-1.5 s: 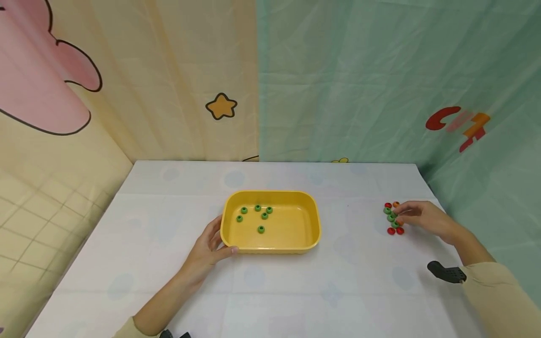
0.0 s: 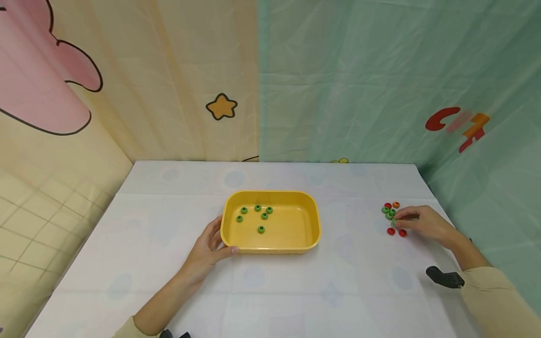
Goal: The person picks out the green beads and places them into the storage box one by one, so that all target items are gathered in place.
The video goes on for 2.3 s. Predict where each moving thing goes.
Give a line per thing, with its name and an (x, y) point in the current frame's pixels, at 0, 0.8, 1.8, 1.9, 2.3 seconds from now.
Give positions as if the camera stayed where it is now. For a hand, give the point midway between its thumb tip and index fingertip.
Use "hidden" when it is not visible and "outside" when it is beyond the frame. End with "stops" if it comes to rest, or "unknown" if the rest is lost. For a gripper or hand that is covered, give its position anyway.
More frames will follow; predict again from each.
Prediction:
green bead: (393, 223) (380, 210) (348, 197) (345, 197) (333, 194)
right hand: (394, 224) (379, 210) (346, 198) (343, 197) (332, 195)

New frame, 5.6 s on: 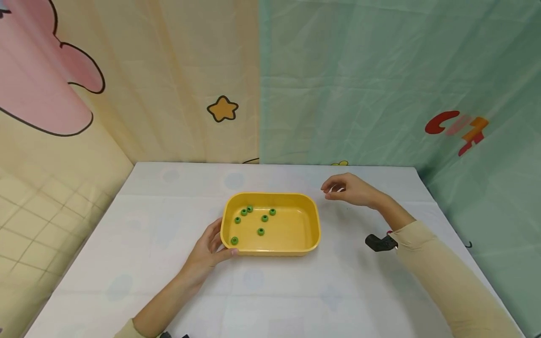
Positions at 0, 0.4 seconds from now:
right hand: (322, 194) (336, 195)

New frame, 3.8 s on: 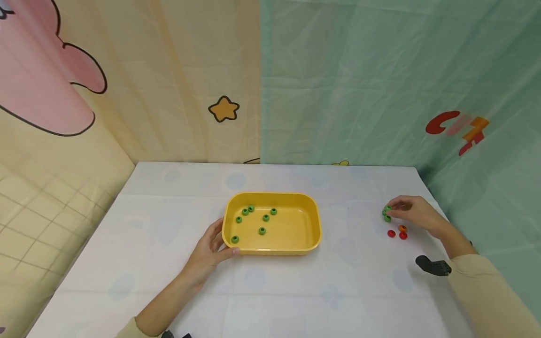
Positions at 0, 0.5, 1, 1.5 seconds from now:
green bead: (387, 208) (370, 204) (352, 203) (339, 201)
right hand: (386, 211) (369, 208) (352, 207) (338, 205)

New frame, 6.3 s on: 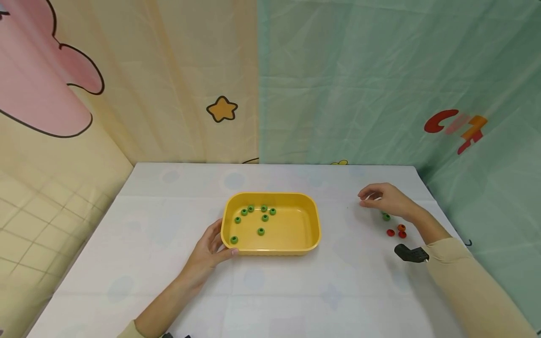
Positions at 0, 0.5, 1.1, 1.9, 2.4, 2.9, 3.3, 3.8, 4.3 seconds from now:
green bead: (386, 217) (386, 217) (386, 217) (387, 215) (390, 213) (375, 205) (361, 203) (346, 200) (332, 196)
right hand: (359, 201) (377, 207) (390, 217) (387, 218) (389, 216) (374, 209) (360, 207) (345, 204) (331, 199)

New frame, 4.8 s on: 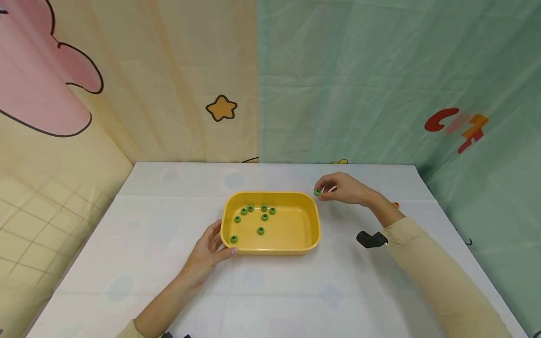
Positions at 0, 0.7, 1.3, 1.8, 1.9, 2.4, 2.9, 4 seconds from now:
green bead: (318, 192) (289, 193) (272, 193) (242, 236) stops
right hand: (315, 196) (290, 195) (272, 195) (265, 193) (268, 193) (286, 192) (307, 193) (342, 192)

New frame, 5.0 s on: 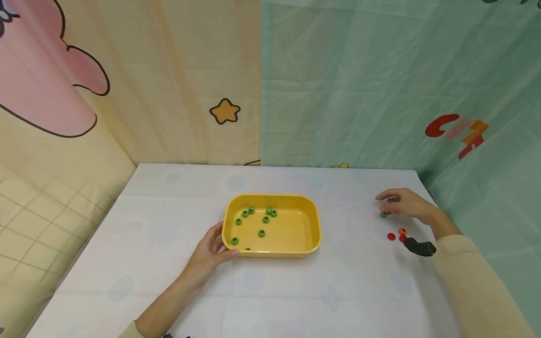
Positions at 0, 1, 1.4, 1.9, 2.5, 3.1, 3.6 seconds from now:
green bead: (383, 214) (383, 212) (387, 208) (382, 199) (369, 196) (353, 196) (338, 197)
right hand: (377, 205) (381, 216) (384, 210) (380, 202) (368, 198) (350, 199) (336, 201)

